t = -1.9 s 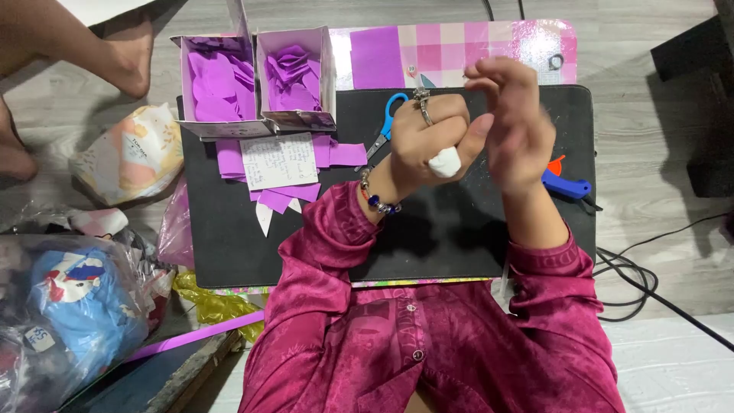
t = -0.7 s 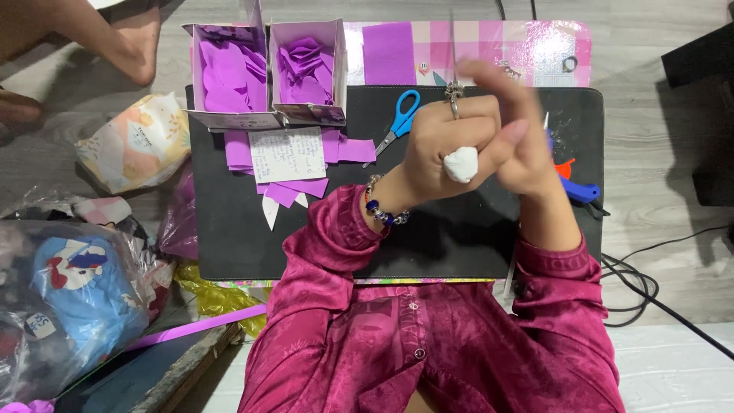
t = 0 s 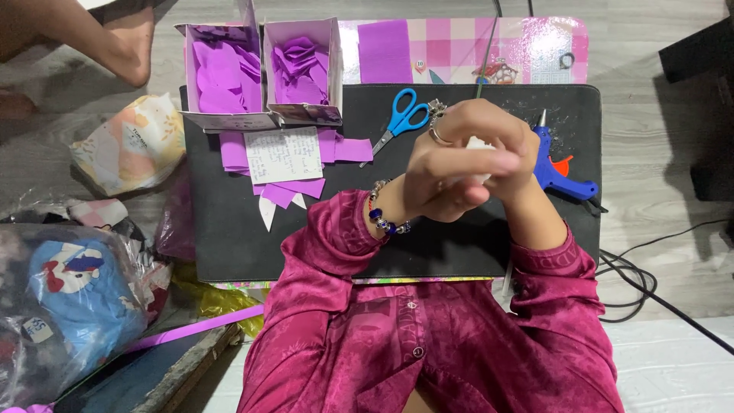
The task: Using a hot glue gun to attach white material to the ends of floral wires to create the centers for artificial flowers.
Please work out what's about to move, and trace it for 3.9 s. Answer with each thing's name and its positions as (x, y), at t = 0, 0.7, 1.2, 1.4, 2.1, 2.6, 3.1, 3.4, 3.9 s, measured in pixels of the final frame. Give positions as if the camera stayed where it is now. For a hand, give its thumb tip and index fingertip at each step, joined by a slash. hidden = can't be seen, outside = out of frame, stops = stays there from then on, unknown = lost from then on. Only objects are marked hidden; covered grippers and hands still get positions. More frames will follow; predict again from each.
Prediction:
green floral wire with white tip: (481, 83) (474, 83) (472, 79) (476, 80) (442, 79) (417, 78) (416, 78) (412, 58) (419, 58)
white tissue piece: (479, 151) (491, 211) (469, 210) (470, 209) (469, 185) (477, 170) (492, 171) (526, 136) (513, 147)
left hand: (479, 197)/(520, 155) (522, 230)/(514, 200) (535, 195)/(487, 192) (532, 178)/(495, 177) (527, 144)/(471, 154) (517, 124)/(473, 148) (506, 134)/(486, 148) (515, 146)/(543, 103) (502, 148)/(521, 124)
right hand: (465, 150)/(478, 131) (480, 152)/(454, 146) (472, 145)/(464, 137) (476, 144)/(467, 137) (470, 219)/(492, 184) (451, 174)/(503, 155) (475, 182)/(510, 162) (518, 142)/(548, 129) (494, 172)/(538, 130)

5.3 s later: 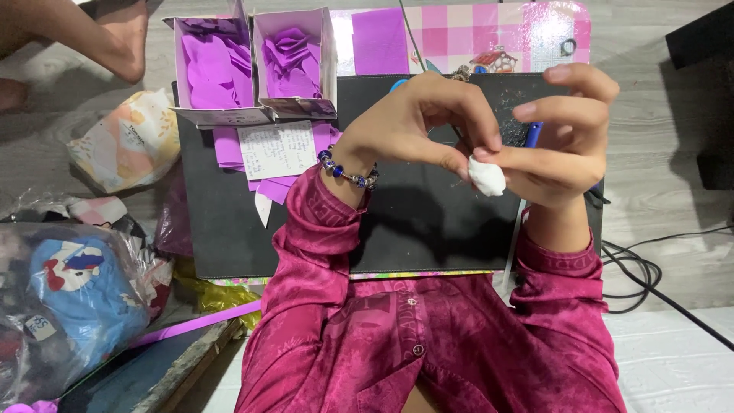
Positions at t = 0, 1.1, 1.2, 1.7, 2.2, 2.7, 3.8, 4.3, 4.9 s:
green floral wire with white tip: (419, 60) (424, 39) (424, 35) (435, 32) (443, 18) outside (519, 87) (494, 110) (481, 117)
white tissue piece: (486, 177) (484, 140) (481, 136) (498, 127) (508, 130) (493, 136) (396, 21) (384, 18) (434, 212)
left hand: (476, 177)/(494, 147) (462, 146)/(483, 99) (462, 143)/(475, 98) (472, 125)/(474, 123) (499, 123)/(519, 95) (502, 143)/(521, 120) (400, 35)/(427, 26) (403, 17)/(426, 26) (469, 205)/(466, 196)
right hand: (479, 155)/(481, 156) (483, 124)/(478, 101) (482, 121)/(472, 98) (496, 114)/(496, 103) (513, 122)/(485, 114) (511, 120)/(474, 139) (506, 92)/(492, 86) (487, 116)/(474, 104) (500, 91)/(466, 89)

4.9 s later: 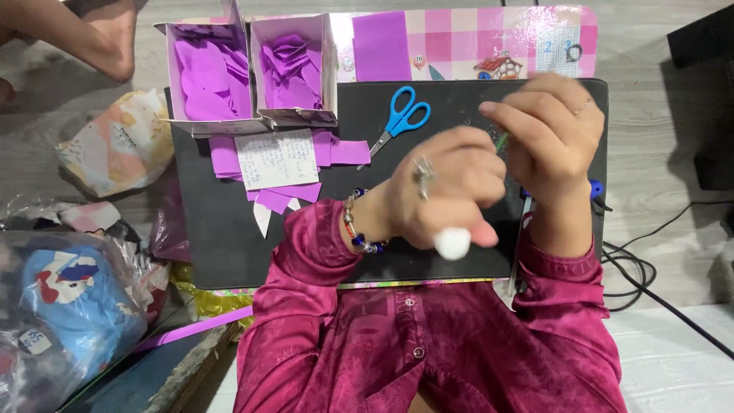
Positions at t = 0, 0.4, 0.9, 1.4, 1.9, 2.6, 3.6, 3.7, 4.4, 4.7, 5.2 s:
green floral wire with white tip: (502, 142) (432, 70) (437, 78) (440, 88) (449, 87) hidden (423, 85) (415, 84) (472, 148) (470, 143) (507, 138)
white tissue piece: (452, 242) (496, 148) (490, 151) (477, 172) (462, 169) (436, 142) (449, 158) (446, 152) (357, 105) (373, 76) (405, 60)
left hand: (492, 239)/(486, 225) (503, 128)/(503, 123) (509, 161)/(501, 133) (513, 151)/(477, 164) (504, 155)/(470, 164) (484, 108)/(445, 142) (495, 131)/(460, 166) (488, 128)/(460, 154) (437, 108)/(385, 125) (437, 94)/(401, 98) (414, 99)/(429, 82)
right hand: (523, 115)/(484, 108) (500, 180)/(515, 136) (500, 173)/(506, 138) (494, 152)/(489, 161) (490, 162)/(483, 157) (455, 190)/(447, 135) (499, 168)/(450, 159) (497, 158)/(451, 151) (506, 129)/(523, 69) (485, 159)/(473, 155) (515, 143)/(502, 151)

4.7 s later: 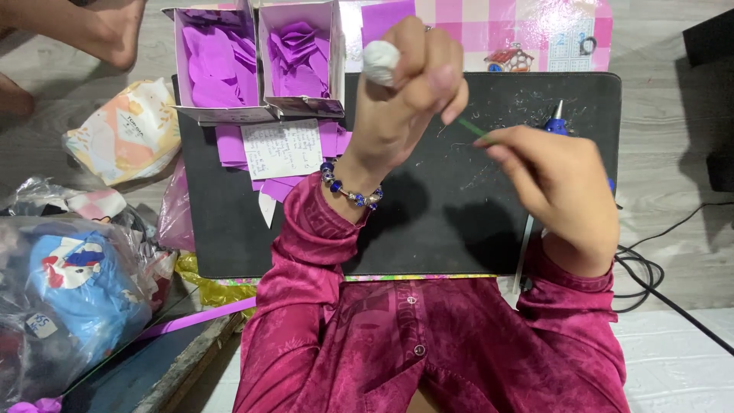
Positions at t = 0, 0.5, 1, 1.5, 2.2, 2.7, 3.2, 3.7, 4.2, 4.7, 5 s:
green floral wire with white tip: (479, 133) (517, 128) (521, 137) (562, 139) (533, 123) (524, 120) (523, 117) (512, 133) (447, 137) (464, 130) (464, 130)
white tissue piece: (381, 61) (414, 44) (422, 49) (450, 100) (423, 146) (415, 135) (403, 131) (375, 136) (394, 150) (442, 179) (447, 175)
left hand: (447, 79)/(409, 85) (422, 85)/(438, 67) (386, 41)/(445, 73) (434, 90)/(446, 81) (419, 152)/(423, 139) (410, 148)/(410, 125) (399, 141)/(399, 115) (372, 131)/(376, 120) (391, 150)/(379, 147) (433, 183)/(442, 175) (429, 189)/(446, 176)
right hand: (494, 151)/(482, 147) (525, 135)/(511, 144) (522, 143)/(516, 143) (574, 147)/(560, 149) (527, 116)/(529, 124) (516, 113)/(519, 122) (520, 111)/(522, 120) (507, 130)/(508, 135) (426, 165)/(419, 155) (442, 167)/(439, 169) (486, 183)/(470, 152)

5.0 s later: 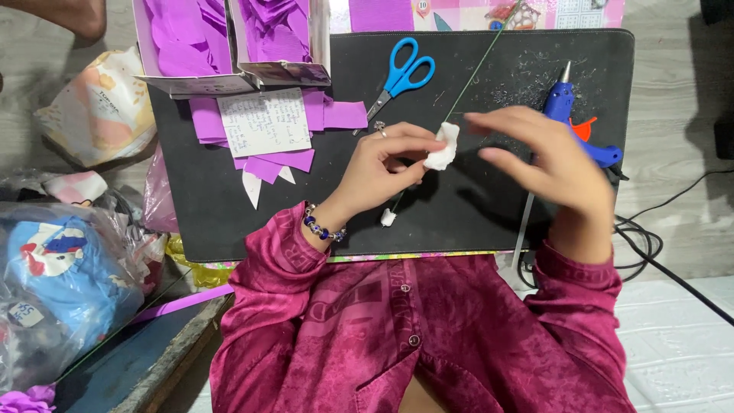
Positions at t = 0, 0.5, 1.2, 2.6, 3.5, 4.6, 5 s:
white tissue piece: (443, 147) (450, 155) (470, 160) (488, 175) (482, 163) (489, 153) (511, 152)
blue hot glue gun: (562, 119) (572, 135) (582, 205) (554, 200) (594, 200) (604, 190) (611, 167)
left hand: (424, 163)/(441, 148) (437, 160)/(444, 151) (465, 181)/(459, 170) (481, 193)/(476, 185) (473, 178)/(468, 174) (481, 166)/(462, 165) (504, 166)/(483, 165)
right hand: (486, 155)/(469, 120) (586, 165)/(586, 129) (549, 193)/(555, 184) (545, 163)/(536, 178) (568, 174)/(571, 181) (572, 167)/(596, 162) (566, 162)/(559, 161)

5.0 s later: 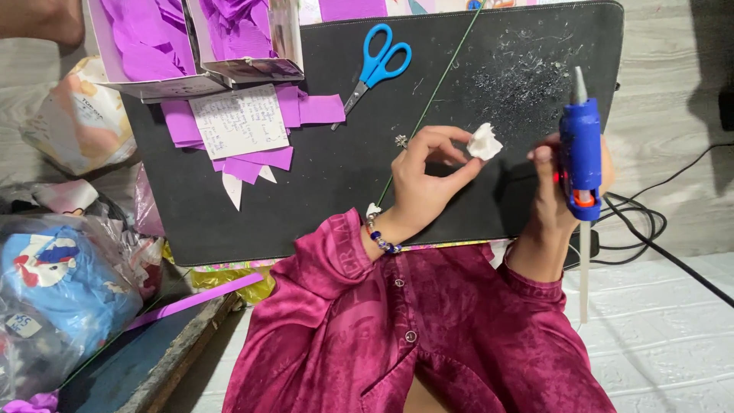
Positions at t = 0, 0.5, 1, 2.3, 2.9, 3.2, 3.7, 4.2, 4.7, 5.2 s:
white tissue piece: (484, 142) (497, 145) (500, 147) (476, 141) (466, 131) (474, 126) (463, 114) (439, 100) (457, 130) (459, 137)
blue hot glue gun: (581, 155) (557, 153) (573, 152) (514, 179) (502, 178) (523, 178) (497, 170) (507, 170) (605, 177) (603, 161)
left hand: (478, 157)/(455, 157) (495, 155)/(467, 161) (493, 156)/(486, 123) (476, 161)/(469, 129) (466, 148)/(457, 118) (468, 143)/(458, 116) (463, 126)/(453, 104) (433, 115)/(425, 92) (446, 140)/(441, 101) (449, 140)/(450, 110)
right hand: (544, 149)/(540, 148) (512, 145)/(536, 144) (519, 145)/(544, 143) (511, 149)/(512, 156) (516, 151)/(509, 159) (529, 149)/(522, 159) (513, 144)/(510, 153) (527, 147)/(519, 153) (573, 163)/(587, 154) (561, 152)/(598, 136)

